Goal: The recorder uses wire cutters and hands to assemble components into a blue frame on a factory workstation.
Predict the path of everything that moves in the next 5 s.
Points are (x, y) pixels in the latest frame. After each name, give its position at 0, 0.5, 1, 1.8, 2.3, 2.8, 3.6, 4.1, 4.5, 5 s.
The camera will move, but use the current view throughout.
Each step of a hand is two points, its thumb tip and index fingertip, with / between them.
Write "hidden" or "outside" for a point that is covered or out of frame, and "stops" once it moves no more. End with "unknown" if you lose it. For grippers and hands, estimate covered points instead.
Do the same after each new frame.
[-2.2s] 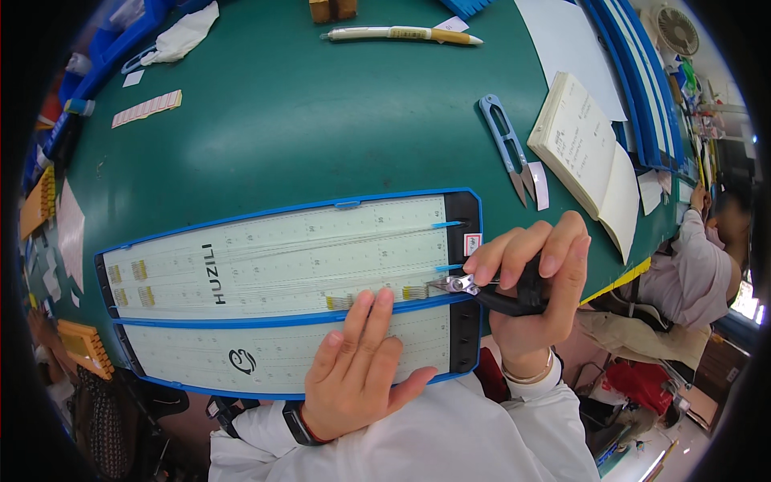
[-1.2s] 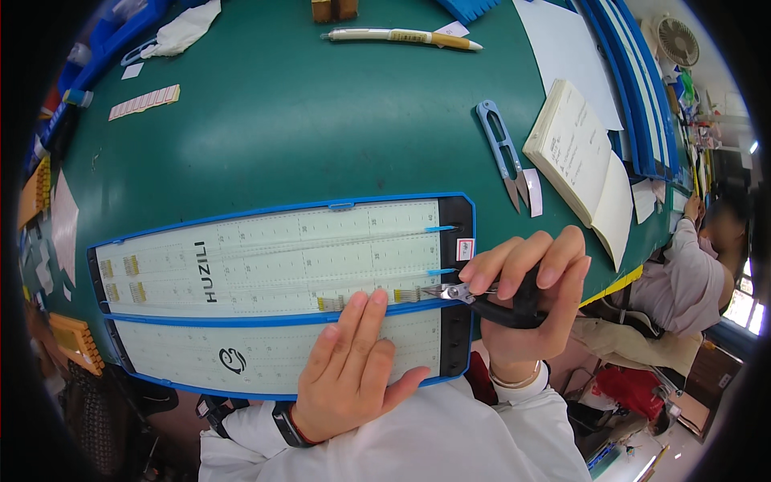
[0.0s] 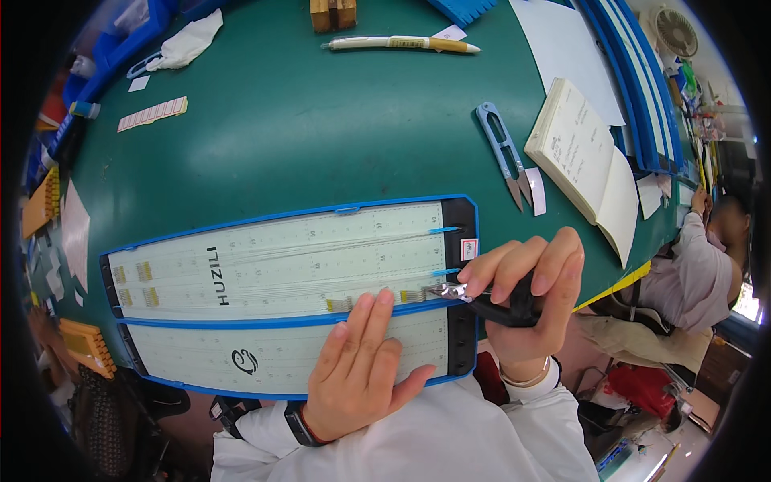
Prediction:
black-handled wire cutters: (487, 300) (490, 301) (493, 300) (490, 298) (495, 299) (492, 301) (504, 308) (547, 276) stops
right hand: (584, 261)/(537, 279) (592, 264)/(544, 281) (592, 260)/(544, 277) (586, 260)/(542, 276) (588, 259)/(541, 277) (588, 264)/(543, 279) (605, 270)/(555, 283) (607, 287)/(629, 269) (631, 278)/(637, 275) (628, 269)/(631, 273)

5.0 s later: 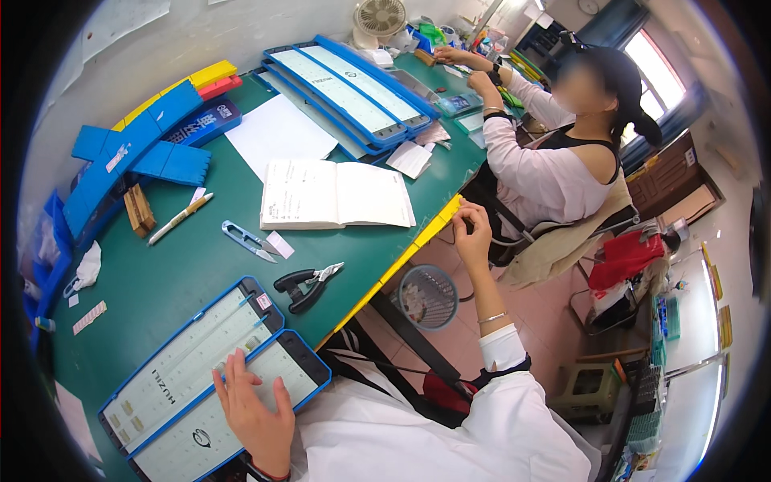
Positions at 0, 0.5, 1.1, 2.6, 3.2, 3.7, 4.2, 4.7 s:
thin fishing line with hooks: (458, 212) (473, 196) (404, 319) (440, 236) (438, 236) (530, 241) (514, 264) (178, 207)
left hand: (272, 386)/(238, 352) (270, 387)/(249, 368) (312, 423)/(299, 387) (374, 408)/(380, 392) (377, 405)/(381, 392) (383, 424)/(403, 421) (307, 446)/(317, 429) (160, 435)/(149, 428)
right hand: (454, 217)/(458, 217) (479, 199)/(477, 198) (433, 330)/(434, 323) (440, 236)/(442, 237) (439, 235)/(441, 237) (564, 239)/(556, 238) (552, 259)/(553, 244) (223, 185)/(219, 167)

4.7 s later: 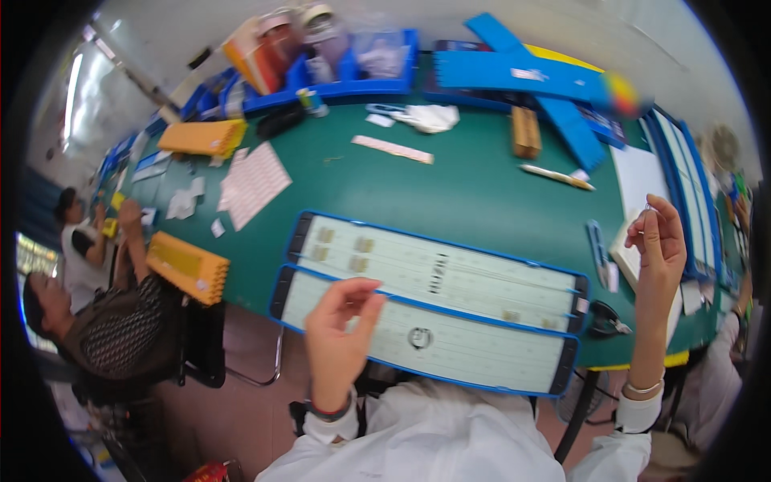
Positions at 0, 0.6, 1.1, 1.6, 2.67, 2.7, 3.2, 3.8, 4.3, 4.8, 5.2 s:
black-handled wire cutters: (606, 322) (606, 322) (606, 322) (606, 322) (606, 322) (606, 322) (606, 322) (606, 322) (607, 320) (588, 308) (556, 310)
thin fishing line with hooks: (648, 210) (436, 327) (332, 256) (323, 256) (466, 220) (484, 214) (522, 189) stops
left hand: (379, 298)/(374, 283) (420, 333)/(405, 317) (300, 280)/(288, 258) (304, 282)/(295, 261) (298, 295)/(310, 260) (298, 295)/(310, 260) (292, 292)/(305, 256) (485, 331)/(491, 308) (489, 359)/(494, 320) (495, 375)/(490, 322) (498, 376)/(490, 326)
right hand: (650, 215)/(645, 195) (448, 331)/(434, 316) (329, 254)/(335, 254) (319, 255)/(328, 257) (471, 229)/(465, 221) (491, 218)/(485, 210) (541, 219)/(528, 208) (529, 320)/(525, 299) (594, 348)/(607, 296) (605, 311)/(626, 293) (582, 298)/(582, 294)

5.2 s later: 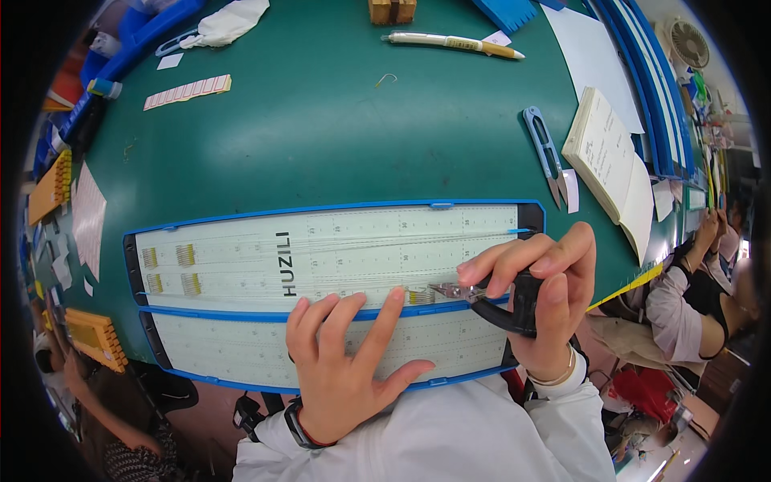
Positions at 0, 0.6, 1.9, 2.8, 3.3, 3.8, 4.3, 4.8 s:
black-handled wire cutters: (494, 301) (500, 297) (497, 300) (565, 246) (585, 227) stops
light blue thread snips: (546, 154) (546, 154) (546, 154) (535, 169) (513, 294) (498, 302) (494, 300) (589, 190)
left hand: (427, 365)/(395, 305) (416, 360)/(393, 305) (426, 369)/(403, 327) (448, 385)/(401, 332) (447, 386)/(408, 340) unknown
right hand: (541, 279)/(539, 262) (555, 258)/(552, 263) (545, 263)/(546, 266) (536, 186)/(543, 137) (504, 315)/(503, 268) (479, 314)/(486, 280) (472, 306)/(479, 279) (597, 194)/(593, 147)

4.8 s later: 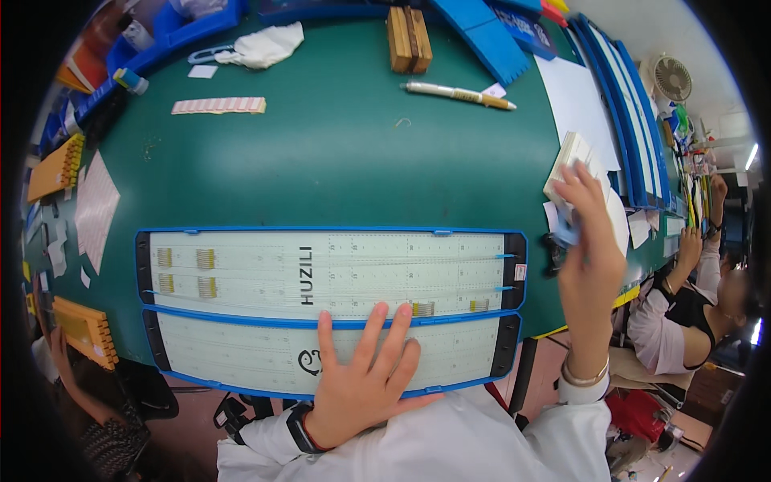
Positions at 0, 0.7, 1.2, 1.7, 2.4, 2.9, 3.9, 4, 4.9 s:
black-handled wire cutters: (552, 253) (552, 253) (552, 253) (548, 264) (541, 283) (522, 302) stops
light blue thread snips: (564, 219) (519, 182) stops
thin fishing line with hooks: (402, 122) (427, 127) (481, 293) hidden hidden hidden hidden hidden hidden
left hand: (439, 395)/(400, 351) (446, 383)/(411, 331) (444, 413)/(403, 354) (477, 391)/(449, 337) (480, 388)/(442, 333) (479, 397)/(440, 339) (473, 390)/(437, 338) (473, 391)/(436, 340) (481, 382)/(428, 354)
right hand: (570, 222)/(566, 183) (460, 133)/(446, 129) (497, 301)/(493, 293) (531, 285)/(538, 251) (594, 281)/(577, 252) (589, 269)/(555, 277) stops

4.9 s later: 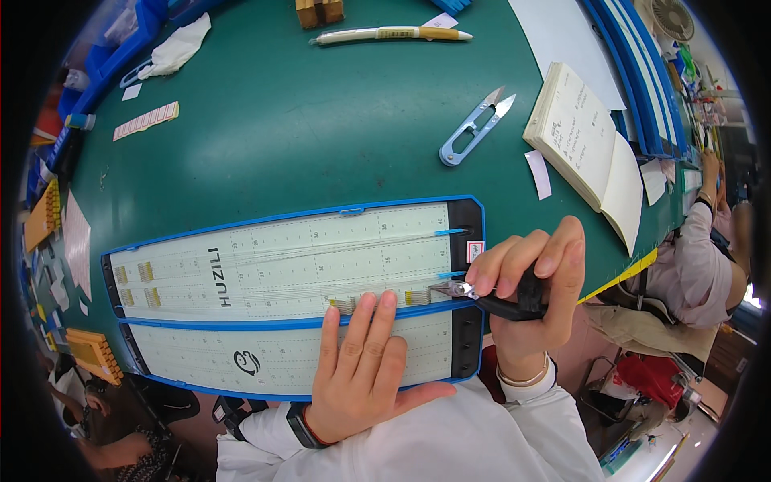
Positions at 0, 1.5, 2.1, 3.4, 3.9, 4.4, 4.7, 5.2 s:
black-handled wire cutters: (496, 296) (524, 230) stops
thin fishing line with hooks: hidden hidden (630, 278) (624, 250) hidden outside hidden hidden
left hand: (453, 385)/(386, 353) (412, 367)/(373, 330) (423, 364)/(387, 313) (508, 382)/(508, 372) (383, 398)/(396, 362) (164, 337)/(167, 321) (190, 324)/(187, 311) (178, 339)/(179, 330)
right hand: (586, 245)/(544, 265) (629, 265)/(640, 258) (627, 277)/(630, 279) (627, 248)/(627, 255) unknown

